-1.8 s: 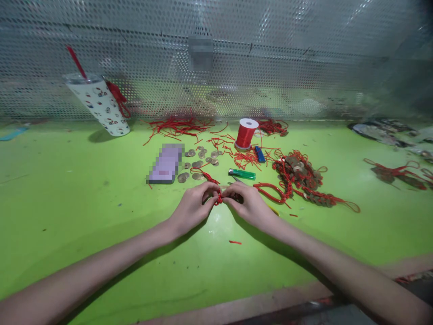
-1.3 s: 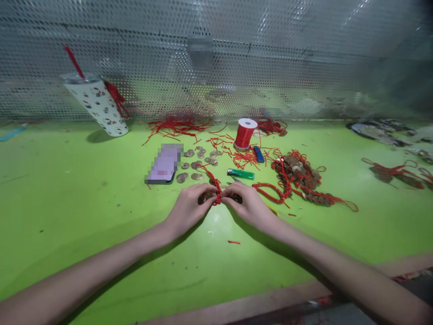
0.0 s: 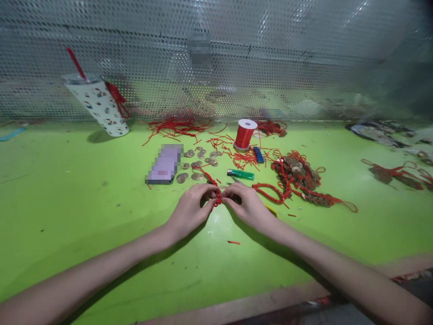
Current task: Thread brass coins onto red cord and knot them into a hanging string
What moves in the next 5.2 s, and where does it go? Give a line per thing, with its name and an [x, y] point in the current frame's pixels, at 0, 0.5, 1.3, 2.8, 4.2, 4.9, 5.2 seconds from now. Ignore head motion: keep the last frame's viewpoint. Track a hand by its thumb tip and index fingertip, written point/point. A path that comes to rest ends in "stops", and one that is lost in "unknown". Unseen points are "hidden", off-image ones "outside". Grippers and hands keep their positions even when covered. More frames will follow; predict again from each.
left hand: [216, 198]/[220, 193] [215, 198]/[221, 193] [216, 196]/[222, 193] [215, 203]/[218, 196] [217, 194]/[220, 191] [225, 201]/[224, 198] [221, 195]/[221, 200]
right hand: [223, 199]/[221, 201] [224, 200]/[222, 201] [225, 197]/[222, 202] [228, 194]/[225, 198] [220, 199]/[211, 198] [220, 199]/[217, 200] [218, 196]/[218, 195]

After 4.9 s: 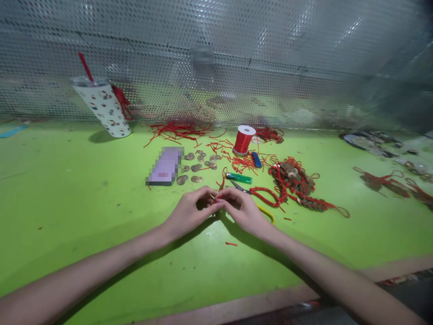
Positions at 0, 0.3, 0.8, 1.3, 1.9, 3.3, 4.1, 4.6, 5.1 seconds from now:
left hand: [224, 203]/[222, 201] [220, 197]/[219, 202] [218, 200]/[220, 198] [218, 201]/[221, 199] [214, 201]/[215, 201] stops
right hand: [218, 202]/[216, 202] [217, 198]/[217, 197] [220, 195]/[222, 197] [220, 195]/[223, 197] [220, 193]/[224, 199] [219, 202]/[217, 203] [219, 196]/[220, 204] stops

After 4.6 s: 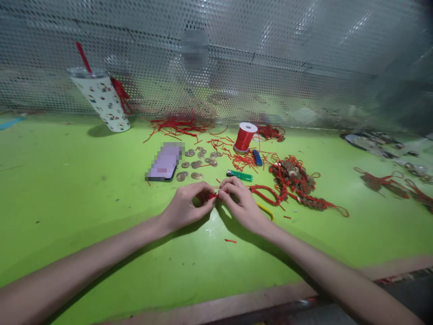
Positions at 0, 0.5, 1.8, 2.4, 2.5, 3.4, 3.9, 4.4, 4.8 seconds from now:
red knotted cord with brass coins: [216, 196] [217, 198] [213, 184] [206, 175] [208, 176] [212, 176] stops
scissors with red and yellow handles: [258, 198] [258, 198] [285, 188] [226, 186] [226, 186] [229, 188] [231, 190] stops
left hand: [215, 199]/[216, 197] [214, 199]/[216, 197] [205, 186]/[205, 186] [204, 174]/[206, 173] [206, 174]/[208, 175] [208, 175]/[211, 176] stops
right hand: [219, 191]/[221, 201] [219, 192]/[221, 201] [270, 193]/[280, 192] [211, 193]/[229, 201] [210, 191]/[228, 200] [210, 189]/[234, 201] [214, 190]/[236, 202] stops

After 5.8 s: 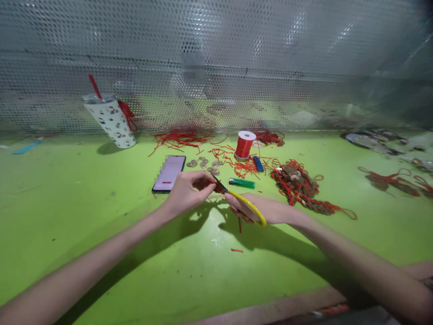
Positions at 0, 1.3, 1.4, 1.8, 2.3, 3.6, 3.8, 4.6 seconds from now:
red knotted cord with brass coins: [220, 190] [218, 191] [219, 192] [217, 194] [210, 193] [217, 194] stops
scissors with red and yellow handles: [241, 199] [264, 219] [267, 219] stops
green lighter: [242, 183] [242, 183] [242, 183] [242, 183] [242, 183] [240, 183] [237, 175] [229, 185]
left hand: [216, 185]/[216, 187] [209, 189]/[210, 190] [209, 192]/[211, 194] [210, 199]/[213, 200] [210, 195]/[212, 195] [209, 195]/[210, 195] [209, 194]/[210, 194] [208, 191]/[208, 191]
right hand: [223, 198]/[242, 213] [256, 219]/[267, 218] [268, 222]/[274, 215] [218, 191]/[223, 200] [213, 190]/[214, 196] [237, 186]/[241, 183] [234, 180]/[238, 179] [221, 184]/[226, 190]

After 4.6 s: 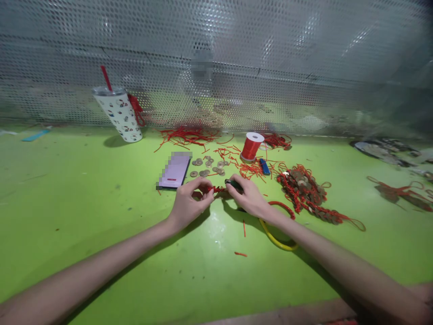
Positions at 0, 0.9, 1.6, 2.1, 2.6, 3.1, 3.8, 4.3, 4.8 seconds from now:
green lighter: [235, 186] [228, 191] [228, 191] [228, 192] [228, 192] [236, 181] [255, 187] stops
right hand: [226, 185]/[231, 191] [221, 196]/[227, 195] [222, 197]/[226, 196] [221, 198]/[226, 196] [219, 198]/[226, 196] [226, 179]/[231, 183] [218, 195]/[217, 194] stops

